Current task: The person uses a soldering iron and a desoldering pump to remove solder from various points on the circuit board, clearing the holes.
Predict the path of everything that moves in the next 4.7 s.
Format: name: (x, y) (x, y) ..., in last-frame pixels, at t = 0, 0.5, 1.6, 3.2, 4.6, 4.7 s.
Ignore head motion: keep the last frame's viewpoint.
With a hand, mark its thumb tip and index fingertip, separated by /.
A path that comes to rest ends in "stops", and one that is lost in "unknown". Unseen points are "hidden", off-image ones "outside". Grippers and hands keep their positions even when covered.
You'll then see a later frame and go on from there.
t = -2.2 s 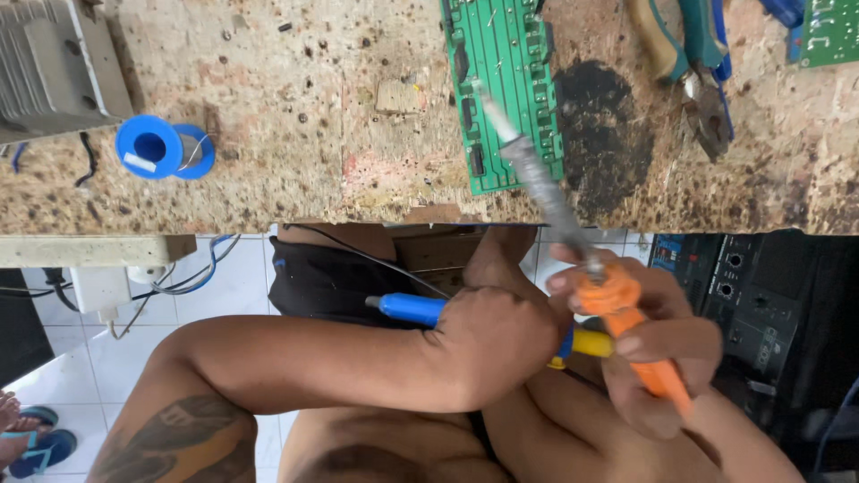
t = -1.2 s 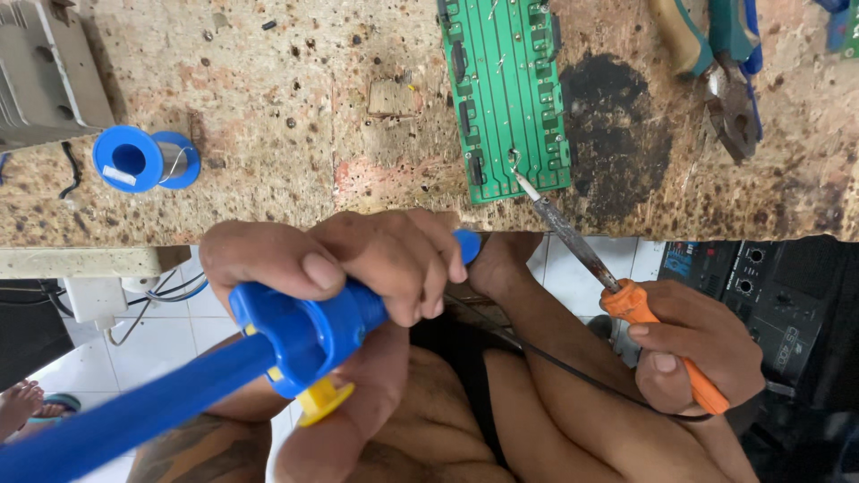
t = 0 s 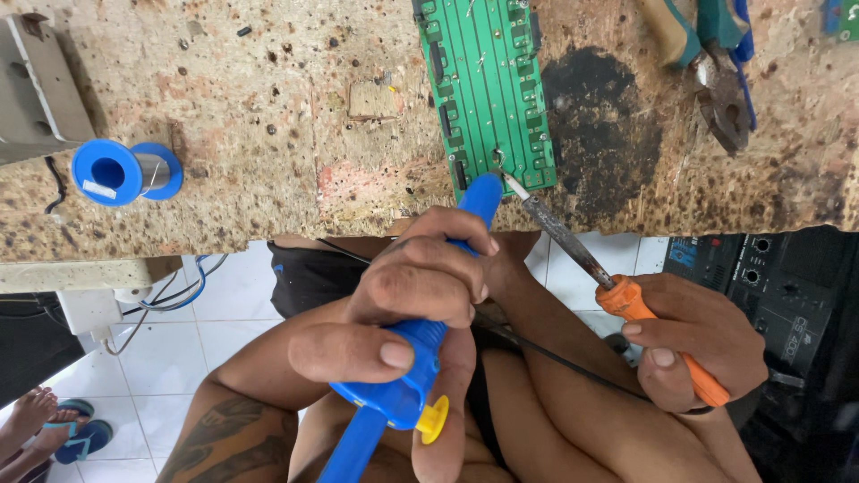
orange-handled soldering iron: (613, 290) (610, 293) (457, 196) (37, 180) stops
blue and yellow desoldering pump: (400, 365) (388, 344) (399, 345) (252, 241) (314, 78) (314, 78)
blue-handled flush cutters: outside outside outside hidden (518, 224) (520, 216)
left hand: (443, 471)/(390, 359) (406, 458)/(383, 318) (463, 358)/(432, 351) (276, 261)/(191, 168) (501, 184)/(454, 101) (502, 184)/(456, 103)
right hand: (668, 340)/(632, 328) (666, 353)/(623, 335) (449, 338)/(447, 259) unknown

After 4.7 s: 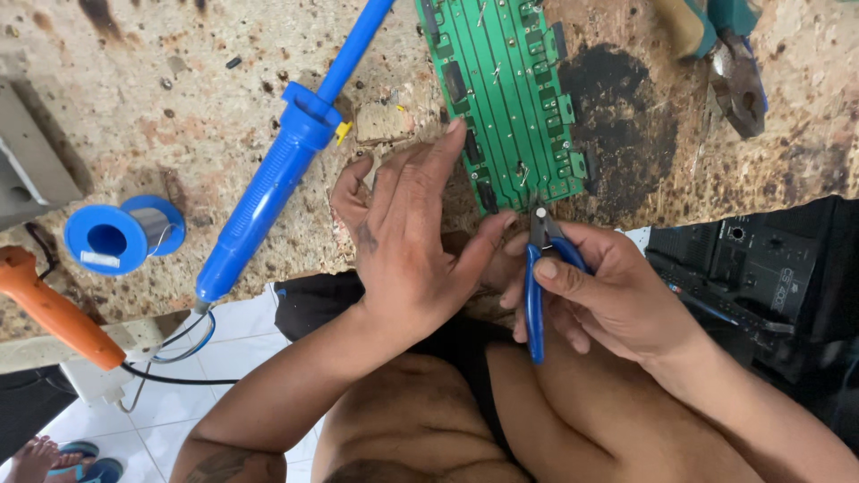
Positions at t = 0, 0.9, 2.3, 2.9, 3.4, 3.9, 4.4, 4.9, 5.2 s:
blue-handled flush cutters: (545, 255) (532, 245) (580, 304) (585, 230) (577, 223) (575, 223) (579, 238) stops
left hand: (510, 206)/(459, 135) (507, 203)/(465, 137) (558, 321)/(560, 310) (517, 211)/(455, 158) (510, 208)/(467, 163) (513, 209)/(467, 163) stops
right hand: (540, 268)/(511, 254) (530, 255)/(502, 239) (565, 357)/(590, 259) (585, 245)/(579, 200) (590, 249)/(580, 191) (585, 236)/(572, 192) (600, 241)/(576, 204) (596, 242)/(579, 197) (588, 242)/(574, 198)

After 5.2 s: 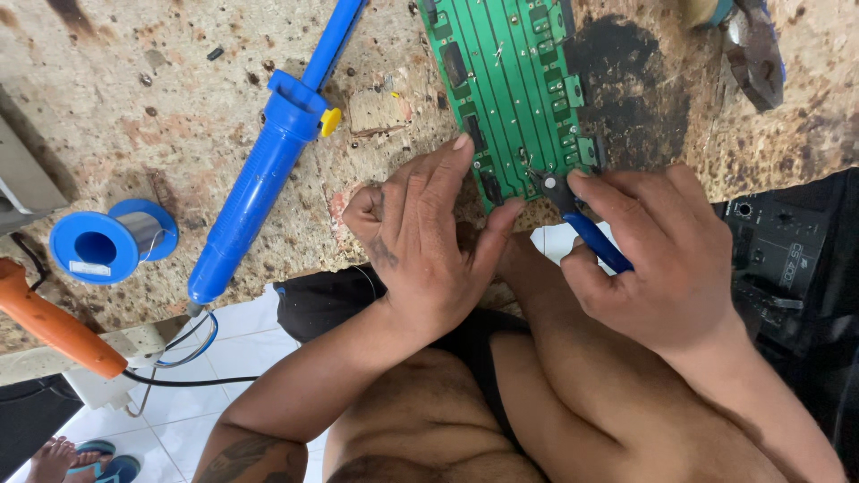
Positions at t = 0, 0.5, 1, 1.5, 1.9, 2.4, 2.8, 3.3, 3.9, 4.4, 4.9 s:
blue and yellow desoldering pump: (293, 111) (293, 111) (293, 111) (293, 111) (293, 111) (293, 111) (293, 111) (293, 111) (242, 162) (436, 386) (451, 412)
blue-handled flush cutters: (581, 215) (605, 228) (620, 228) (596, 206) (582, 203) (590, 205) (744, 150) (687, 102) (668, 94) stops
left hand: (519, 195)/(467, 146) (517, 192)/(466, 145) (521, 194)/(465, 144) (519, 193)/(467, 146) (521, 193)/(465, 145) (522, 194)/(467, 145) (514, 201)/(459, 151) (407, 251)/(352, 211) (305, 206)/(217, 132) (436, 402)/(429, 372) (454, 382)/(449, 354)
right hand: (593, 225)/(577, 180) (606, 214)/(594, 180) (565, 250)/(627, 174) (581, 216)/(598, 187) (571, 205)/(569, 188) (568, 217)/(585, 174) (699, 168)/(742, 101) (676, 103)/(703, 57) (750, 220)/(775, 139) outside/(566, 388) outside/(439, 444)

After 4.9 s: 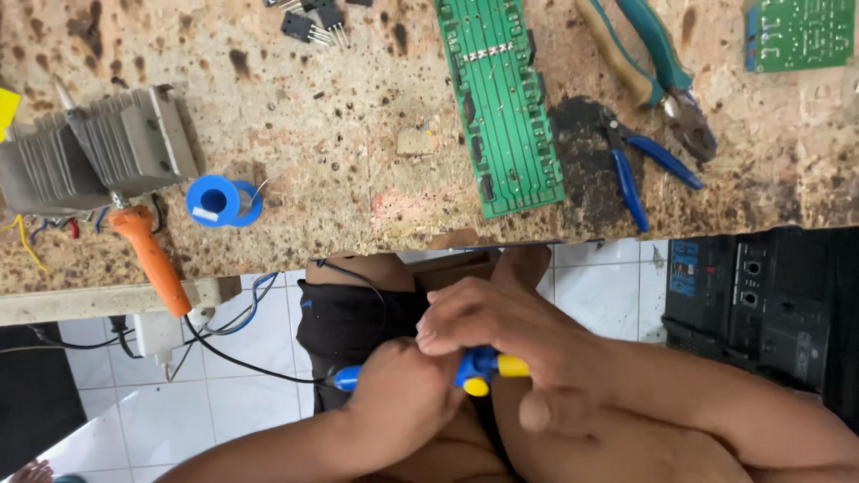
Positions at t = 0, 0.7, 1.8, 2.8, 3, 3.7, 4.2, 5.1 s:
orange-handled soldering iron: (126, 215) (126, 215) (609, 313) (593, 303) (591, 303) (581, 301) stops
blue and yellow desoldering pump: (450, 372) (142, 263) (401, 246) (285, 156) (332, 107) (452, 10) (495, 2) (483, 29)
left hand: (455, 381)/(452, 353) (170, 250)/(138, 273) (425, 269)/(428, 217) (241, 354)/(256, 195) (277, 268)/(313, 124) (397, 40)/outside outside (455, 40)/outside
right hand: (545, 397)/(439, 341) (608, 335)/(537, 314) (622, 399)/(596, 338) (615, 363)/(588, 332) (612, 356)/(583, 327) (610, 353)/(580, 323) (605, 345)/(583, 323) (596, 340)/(582, 330)

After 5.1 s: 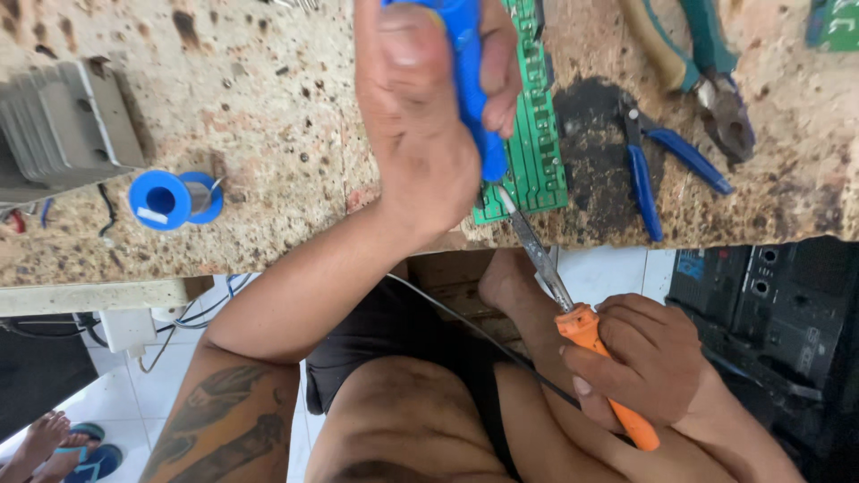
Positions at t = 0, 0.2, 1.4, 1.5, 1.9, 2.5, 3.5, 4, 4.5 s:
orange-handled soldering iron: (572, 315) (626, 344) (683, 357) (675, 378) (603, 319) (607, 276) (609, 274) (607, 273) (611, 290)
blue and yellow desoldering pump: (456, 34) (177, 138) (489, 364) (463, 373) (301, 324) (180, 106) (361, 23) (452, 33) (446, 47)
left hand: (414, 51)/outside (78, 250)/(320, 110) (492, 395)/(503, 342) (478, 403)/(490, 351) (260, 369)/(355, 307) (99, 236)/(188, 56) (325, 36)/outside (409, 6)/(447, 10) outside/(448, 22)
right hand: (586, 376)/(572, 357) (630, 402)/(606, 366) (643, 410)/(590, 359) (628, 414)/(614, 376) (610, 390)/(583, 349) (649, 332)/(608, 310) (648, 329)/(606, 312) (645, 322)/(602, 311) (634, 337)/(597, 318)

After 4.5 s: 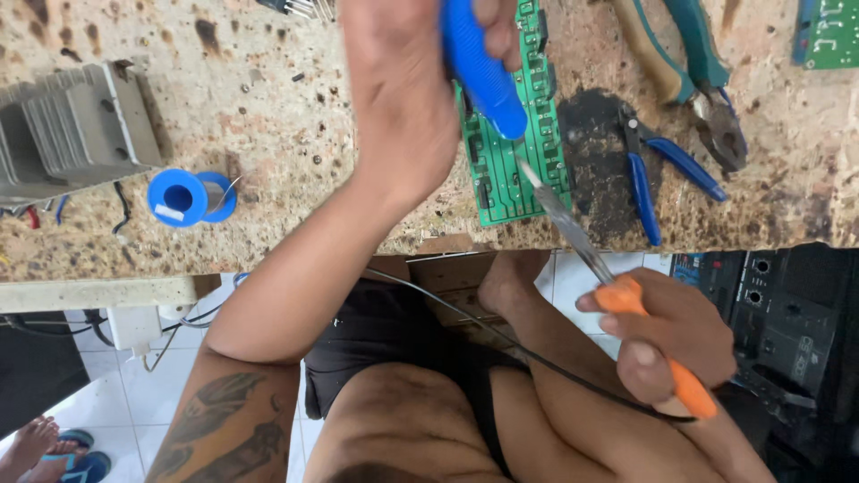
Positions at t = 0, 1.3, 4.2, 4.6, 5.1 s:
orange-handled soldering iron: (612, 288) (562, 328) (791, 285) (565, 308) (538, 296)
blue and yellow desoldering pump: (467, 47) (486, 367) (416, 351) (449, 374) (478, 357)
left hand: outside/(467, 25) (499, 383)/(503, 351) (454, 388)/(437, 342) (444, 399)/(449, 356) (497, 384)/(494, 354)
right hand: (634, 333)/(599, 317) (597, 409)/(543, 312) (756, 418)/(755, 338) (645, 437)/(583, 381) (590, 411)/(535, 331)

